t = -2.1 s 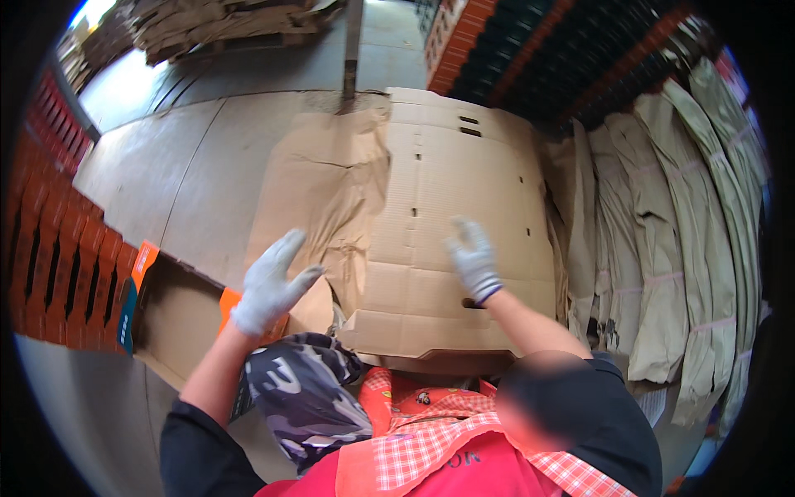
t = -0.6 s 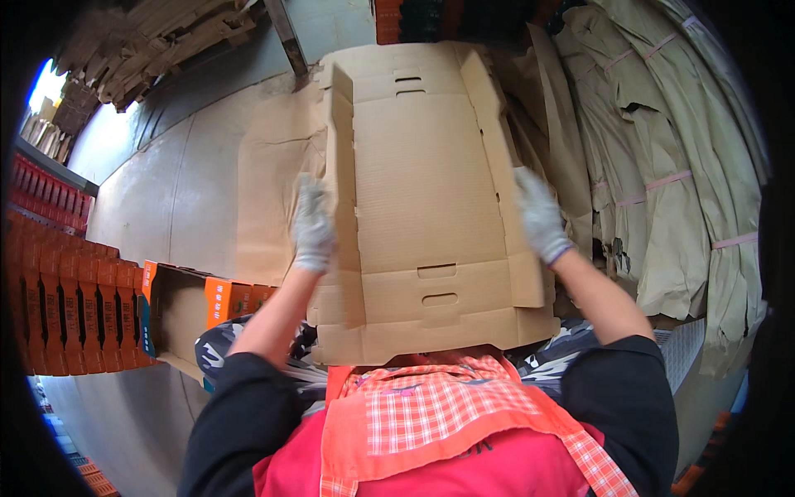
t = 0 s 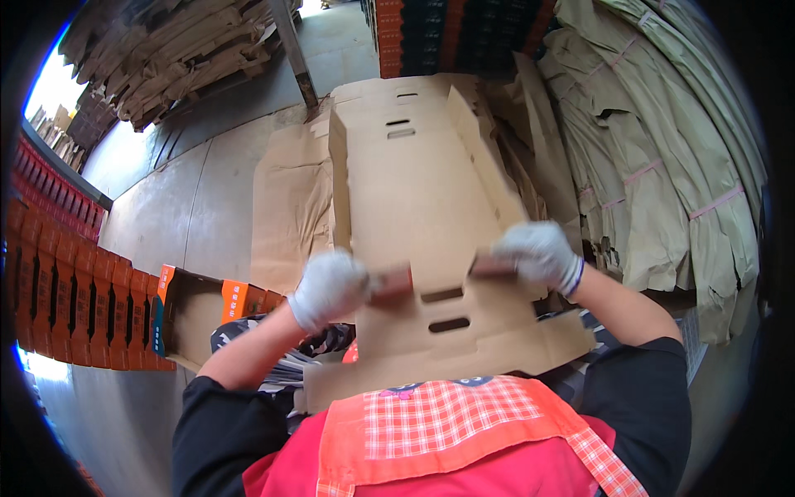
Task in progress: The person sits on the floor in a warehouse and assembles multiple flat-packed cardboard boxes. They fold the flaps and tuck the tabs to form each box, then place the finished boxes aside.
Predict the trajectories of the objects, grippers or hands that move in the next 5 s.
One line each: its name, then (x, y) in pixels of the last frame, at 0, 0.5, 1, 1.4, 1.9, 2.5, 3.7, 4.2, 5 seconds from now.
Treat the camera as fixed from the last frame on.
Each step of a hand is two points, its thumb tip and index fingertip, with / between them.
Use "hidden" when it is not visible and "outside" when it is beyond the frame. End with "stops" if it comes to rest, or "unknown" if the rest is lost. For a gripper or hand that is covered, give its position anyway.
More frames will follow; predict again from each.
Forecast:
orange and teal cardboard box: (416, 211) (420, 226) (433, 215) (459, 173) (355, 221) (334, 224) (454, 149) (437, 168) (435, 164)
left hand: (371, 280)/(349, 285) (350, 264)/(335, 218) (351, 255)/(352, 245) (407, 275)/(412, 276) (484, 314)/(450, 218) (486, 253)/(433, 191) (525, 282)/(538, 208) (560, 293)/(473, 188) (542, 302)/(512, 226)
right hand: (500, 266)/(494, 249) (495, 307)/(473, 271) (491, 247)/(506, 216) (545, 188)/(537, 119) (443, 95)/(458, 75) (472, 153)/(490, 151) (566, 165)/(555, 161) (525, 215)/(541, 204) (445, 237)/(413, 221)

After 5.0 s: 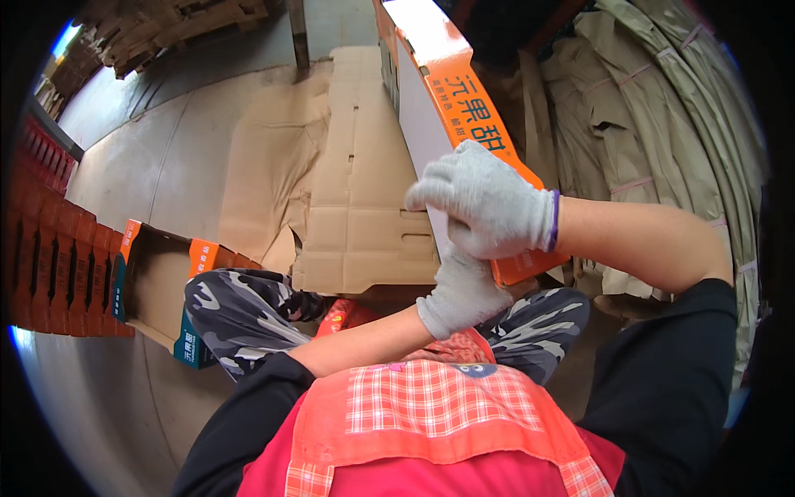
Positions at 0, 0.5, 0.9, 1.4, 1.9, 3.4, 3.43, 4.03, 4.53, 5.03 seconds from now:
orange and teal cardboard box: (450, 137) (380, 106) (398, 175) (417, 168) (404, 226) (341, 197) (341, 200) (365, 203) (439, 146) (488, 142)
left hand: (529, 285)/(508, 209) (473, 290)/(460, 230) (261, 189)/(286, 163) (354, 192)/(338, 188) (314, 310)/(339, 288) (476, 232)/(426, 161) (477, 232)/(427, 163) (343, 185)/(347, 141) (462, 291)/(485, 213) (552, 283)/(521, 182)
right hand: (448, 209)/(420, 189) (428, 147)/(428, 140) (458, 232)/(447, 213) (481, 197)/(492, 191) (479, 315)/(464, 286) (490, 133)/(501, 139) (484, 137)/(499, 143) (414, 172)/(395, 114) (472, 219)/(471, 220) (523, 210)/(530, 192)

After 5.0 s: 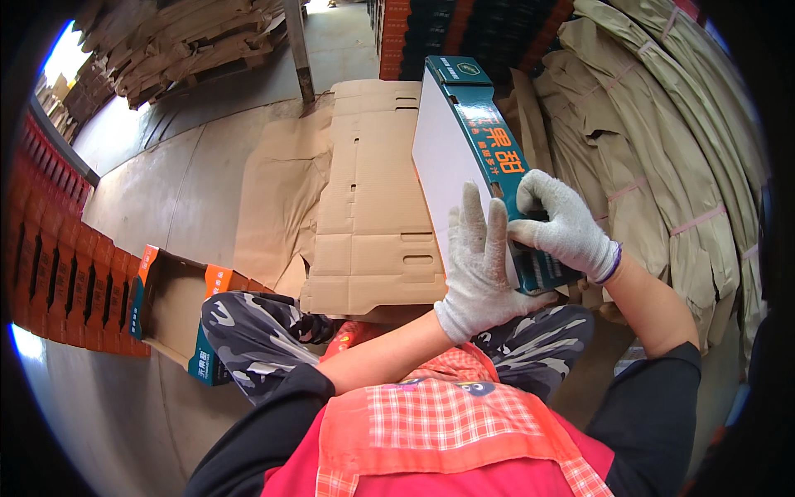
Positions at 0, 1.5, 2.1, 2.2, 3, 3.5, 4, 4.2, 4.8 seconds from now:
orange and teal cardboard box: (466, 168) (185, 209) (166, 298) stops
orange and teal cardboard box: (388, 193) (388, 193) (388, 193) (388, 193) (420, 171) (428, 171) (420, 195) (422, 186) (419, 237)
left hand: (550, 300)/(505, 203) (277, 321)/(240, 308) (268, 318)/(255, 308) (261, 319)/(251, 309) (343, 180)/(334, 189) (321, 182)/(324, 185) (392, 212)/(365, 189) (330, 235)/(338, 212) (386, 346)/(371, 340)
right hand: (514, 231)/(521, 212) (247, 248)/(210, 224) (226, 313)/(191, 315) (225, 318)/(187, 314) (488, 186)/(513, 183) (509, 185)/(508, 184) (440, 224)/(458, 194) (523, 216)/(511, 197) (502, 351)/(494, 330)

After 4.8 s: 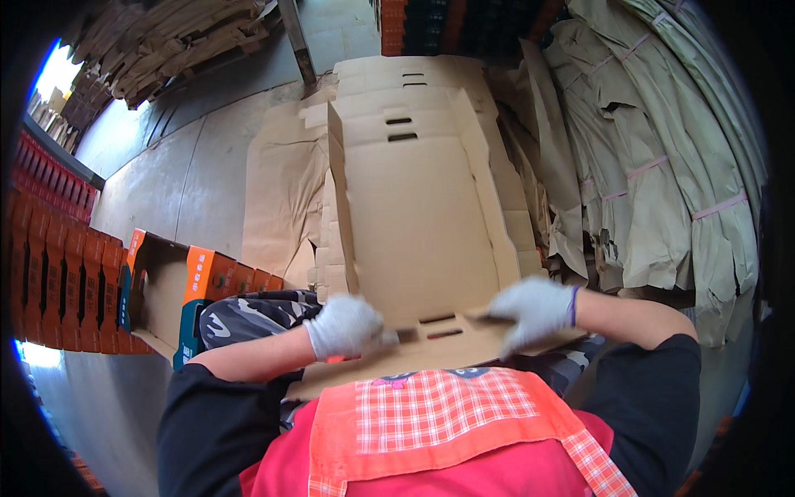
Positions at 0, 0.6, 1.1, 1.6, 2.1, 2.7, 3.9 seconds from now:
orange and teal cardboard box: (416, 224) (419, 192) (391, 159) (322, 197) (319, 216) (342, 228) (430, 145)
left hand: (386, 337)/(371, 331) (358, 233)/(344, 206) (434, 266)/(447, 265) (486, 236)/(431, 157) (495, 250)/(438, 181) (353, 222)/(329, 151) (548, 285)/(478, 172)
right hand: (506, 343)/(498, 319) (491, 214)/(493, 190) (491, 197)/(452, 131) (474, 116)/(484, 88) (460, 138)/(475, 142) (408, 179)/(388, 117) (491, 190)/(500, 184)

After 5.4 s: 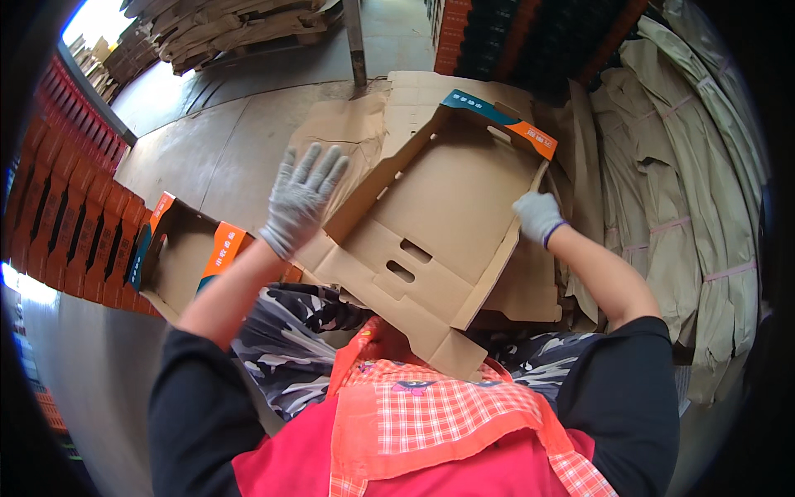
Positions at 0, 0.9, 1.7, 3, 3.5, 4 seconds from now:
orange and teal cardboard box: (445, 199) (444, 272) (486, 164) (383, 232) (440, 196) (530, 187)
left hand: (333, 199)/(356, 169) (344, 368)/(379, 355) (431, 270)/(445, 265) (487, 204)/(444, 120) (414, 357)/(397, 249) (580, 325)/(589, 233)
right hand: (522, 220)/(517, 216) (512, 387)/(494, 364) (558, 190)/(545, 129) (461, 198)/(461, 172) (524, 219)/(519, 222) (587, 245)/(594, 216)

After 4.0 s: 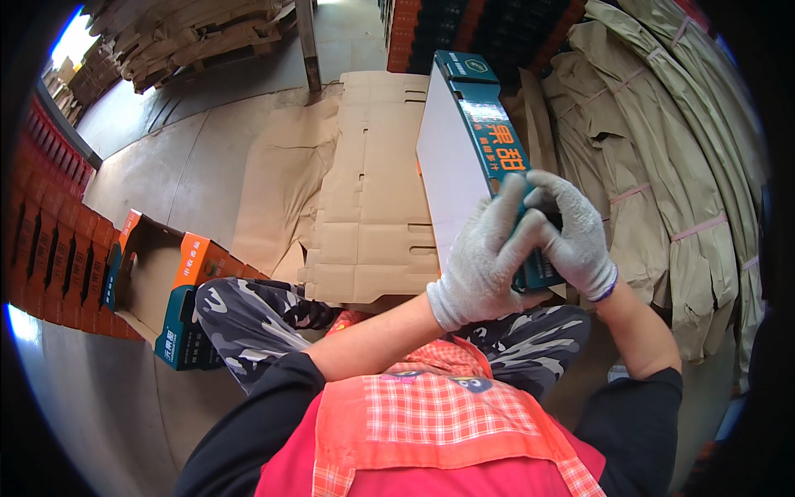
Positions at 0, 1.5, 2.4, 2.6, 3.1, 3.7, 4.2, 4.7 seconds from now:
orange and teal cardboard box: (470, 162) (149, 218) (131, 273) stops
orange and teal cardboard box: (391, 180) (391, 180) (391, 180) (415, 155) (420, 170) (415, 180) (406, 203) (404, 191)
left hand: (544, 294)/(535, 199) (227, 294)/(207, 281) (317, 252)/(304, 217) (336, 185)/(314, 188) (317, 187)/(325, 188) (319, 239)/(334, 220) (373, 307)/(355, 294) (343, 236)/(336, 205)
right hand: (538, 214)/(542, 186) (236, 252)/(195, 207) (379, 205)/(392, 176) (485, 193)/(513, 188) (505, 207)/(498, 209) (515, 227)/(504, 213) (490, 300)/(478, 277) (462, 235)/(471, 202)

